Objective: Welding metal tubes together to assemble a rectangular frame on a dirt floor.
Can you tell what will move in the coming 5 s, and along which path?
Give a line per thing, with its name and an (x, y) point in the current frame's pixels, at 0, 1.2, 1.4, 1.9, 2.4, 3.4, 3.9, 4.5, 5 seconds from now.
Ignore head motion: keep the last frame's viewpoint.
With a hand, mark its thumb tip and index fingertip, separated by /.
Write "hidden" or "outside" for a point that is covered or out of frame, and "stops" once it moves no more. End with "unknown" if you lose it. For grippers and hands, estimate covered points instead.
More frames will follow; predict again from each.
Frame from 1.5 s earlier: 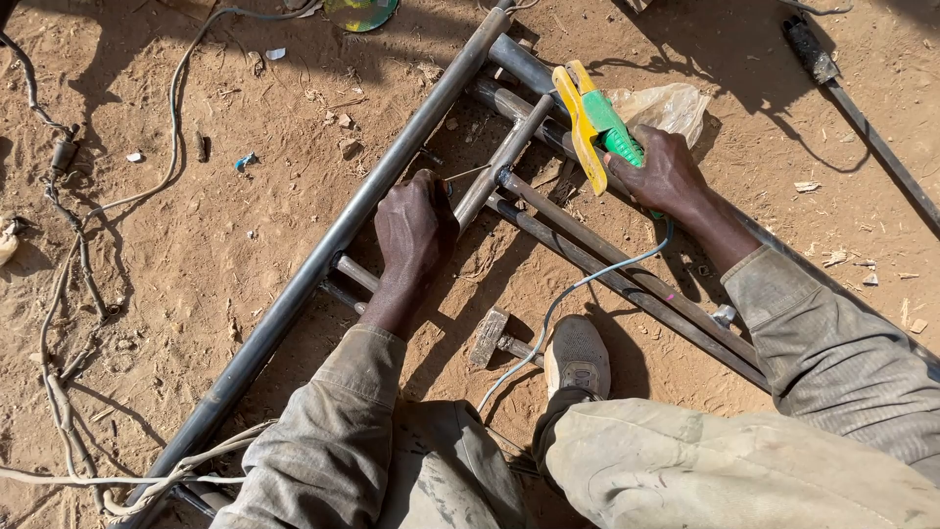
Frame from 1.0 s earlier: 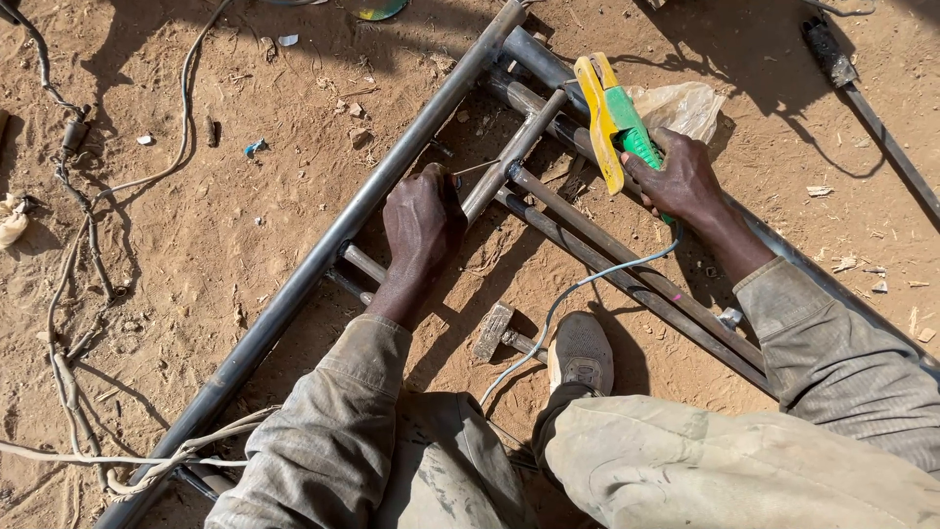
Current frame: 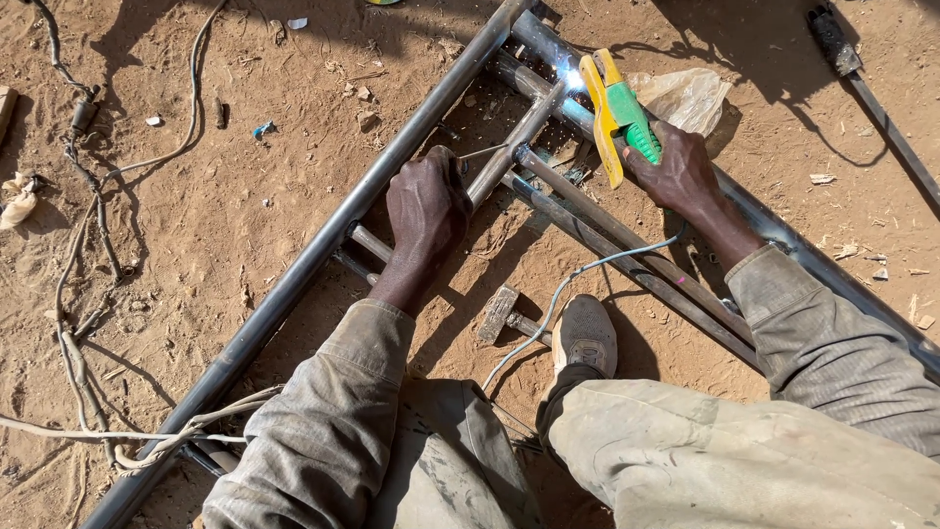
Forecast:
thin welding rod: (477, 153) (532, 70) (535, 78) (544, 80) (543, 83) (540, 86) (540, 88) stops
left hand: (456, 175)/(453, 178) (517, 82)/(520, 89) (517, 88)/(517, 88) (518, 111)/(527, 105) (518, 108)/(518, 91) (516, 117)/(519, 108) (516, 112)/(513, 111) (516, 114)/(510, 118) (514, 116)/(511, 119)
right hand: (623, 147)/(648, 150) (615, 146)/(634, 153) (617, 145)/(629, 153) (615, 145)/(628, 154) (612, 141)/(626, 153) (610, 143)/(620, 154) (604, 136)/(621, 151) (598, 134)/(618, 149) (609, 139)/(616, 143)

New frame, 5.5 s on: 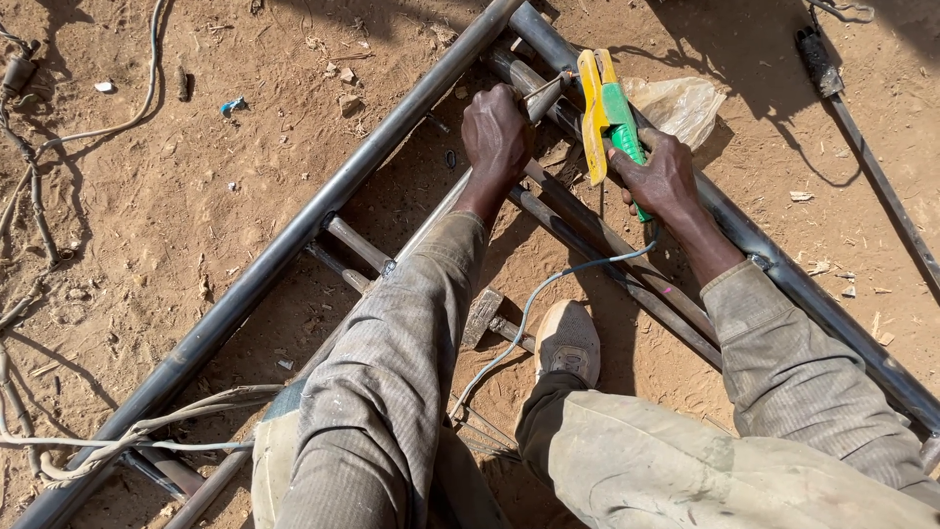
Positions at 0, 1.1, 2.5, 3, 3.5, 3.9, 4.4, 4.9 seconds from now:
right hand: (603, 143)/(619, 159) (605, 136)/(618, 145) (602, 137)/(624, 153) (605, 144)/(616, 159) (609, 141)/(615, 143) (605, 136)/(614, 143) (609, 132)/(621, 142) (604, 132)/(609, 132)

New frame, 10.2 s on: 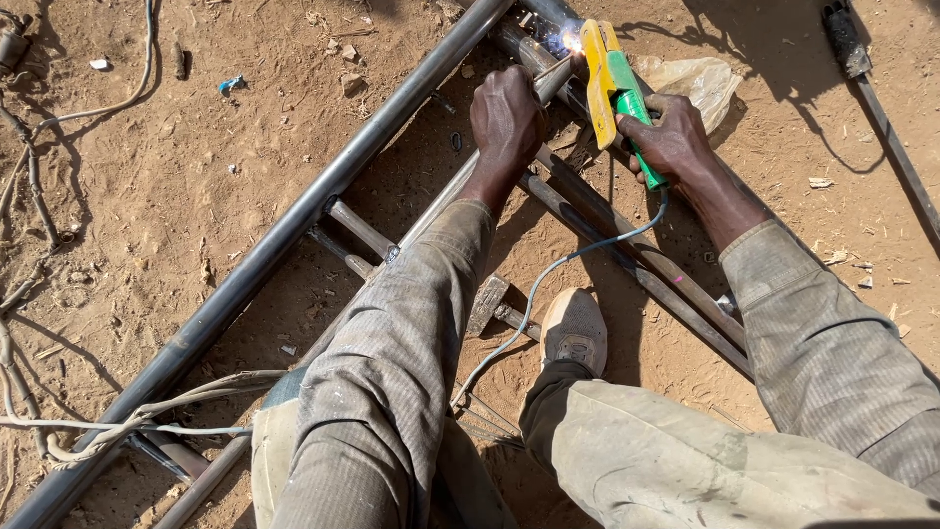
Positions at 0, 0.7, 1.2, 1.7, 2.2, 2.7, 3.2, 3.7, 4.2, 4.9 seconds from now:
green and yellow electrode holder: (614, 87) (616, 89) (611, 85) (613, 83) (617, 83) (612, 89) (614, 96) (604, 97) (637, 91) (675, 150)
thin welding rod: (549, 71) (551, 71) (548, 73) (550, 71) (551, 71) (551, 72) (551, 73) (548, 74) (545, 65) (514, 48)
left hand: (516, 102)/(520, 102) (518, 98)/(523, 102) (515, 90)/(522, 102) (517, 102)/(525, 103) (520, 103)/(524, 99) (524, 99)/(529, 102) (518, 101)/(525, 105) (518, 101)/(519, 103) (517, 100)/(517, 101) (475, 10)/(477, 14)
right hand: (616, 117)/(626, 114) (619, 120)/(625, 115) (616, 116)/(621, 113) (617, 114)/(620, 112) (619, 115)/(623, 112) (615, 120)/(620, 119) (614, 127)/(620, 128) (605, 130)/(619, 141) (647, 92)/(635, 118) (692, 163)/(647, 169)

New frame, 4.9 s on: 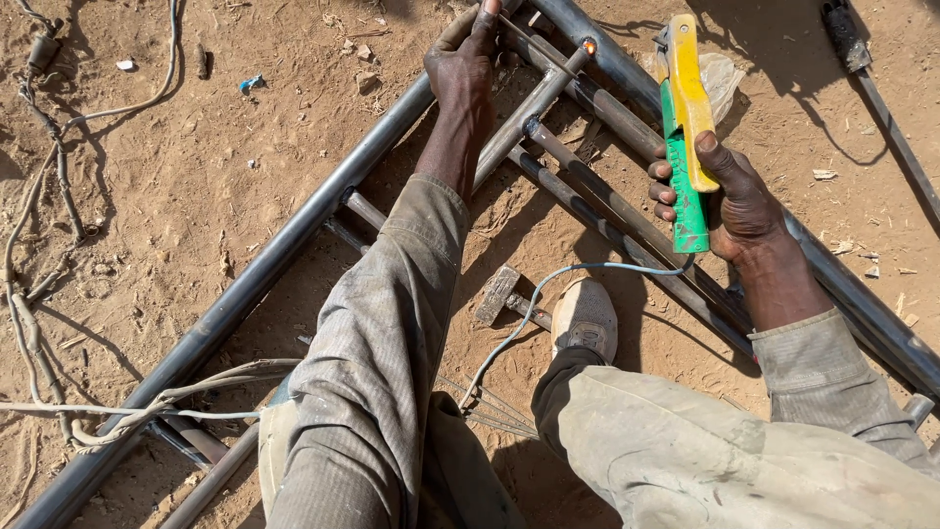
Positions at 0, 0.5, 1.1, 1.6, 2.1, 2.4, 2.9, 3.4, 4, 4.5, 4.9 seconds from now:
green and yellow electrode holder: (686, 129) (727, 104) (650, 155) (657, 164) (657, 157) (656, 159) (666, 158) (682, 148) (674, 162) (682, 157) (692, 152)
thin welding rod: (529, 40) (521, 43) (527, 36) (555, 7) (598, 32) (580, 36) (579, 49) (579, 53) (585, 57) (613, 46) (628, 40)
left hand: (493, 3)/(494, 8) (492, 14)/(486, 2) (492, 10)/(492, 9) outside/(494, 0) (562, 4)/(562, 21) (550, 17)/(555, 16) (550, 28)/(554, 29) (548, 27)/(552, 33) (555, 35)/(561, 36) (593, 26)/(598, 22) (610, 22)/(618, 18)
right hand: (704, 140)/(659, 151) (726, 164)/(698, 124) (621, 155)/(641, 180) (677, 149)/(624, 185) (685, 137)/(620, 176) (681, 145)/(620, 178) (641, 157)/(650, 176) (647, 143)/(677, 179) (676, 150)/(640, 178) (677, 150)/(650, 169) (680, 145)/(668, 172)

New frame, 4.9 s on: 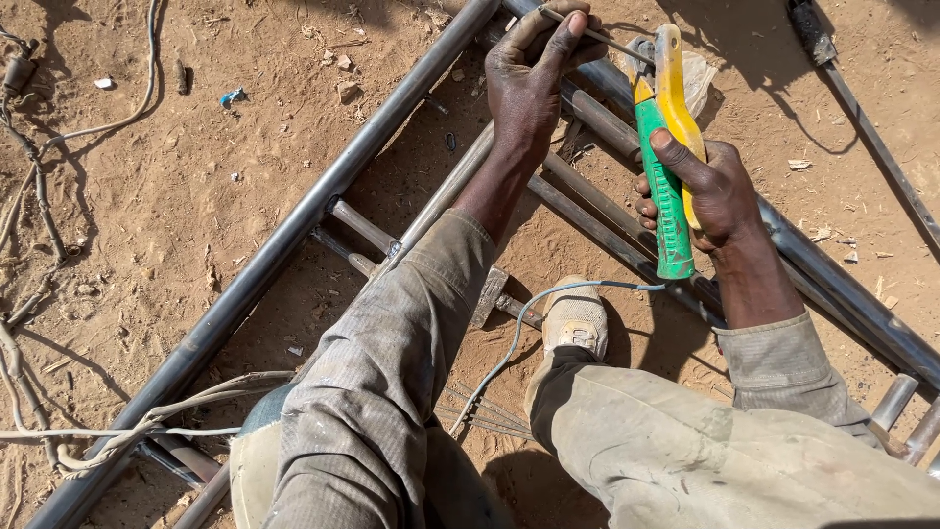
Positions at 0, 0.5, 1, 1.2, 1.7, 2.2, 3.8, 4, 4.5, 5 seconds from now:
green and yellow electrode holder: (665, 143) (658, 142) (634, 155) (680, 141) (674, 146) (674, 140) (674, 152) (662, 153) (680, 136) (675, 154)
thin welding rod: (596, 37) (596, 30) (615, 30) (625, 29) (640, 24) (654, 23) (624, 27) (629, 24) (671, 21) (657, 19)
left hand: (578, 20)/(586, 16) outside/(575, 0) unknown
right hand: (653, 136)/(644, 164) (641, 148)/(640, 161) (623, 180)/(634, 189) (673, 134)/(659, 164) (686, 140)/(648, 159) (691, 136)/(652, 155) (681, 143)/(641, 160) (672, 146)/(634, 157) (713, 115)/(658, 125) (699, 143)/(658, 181)

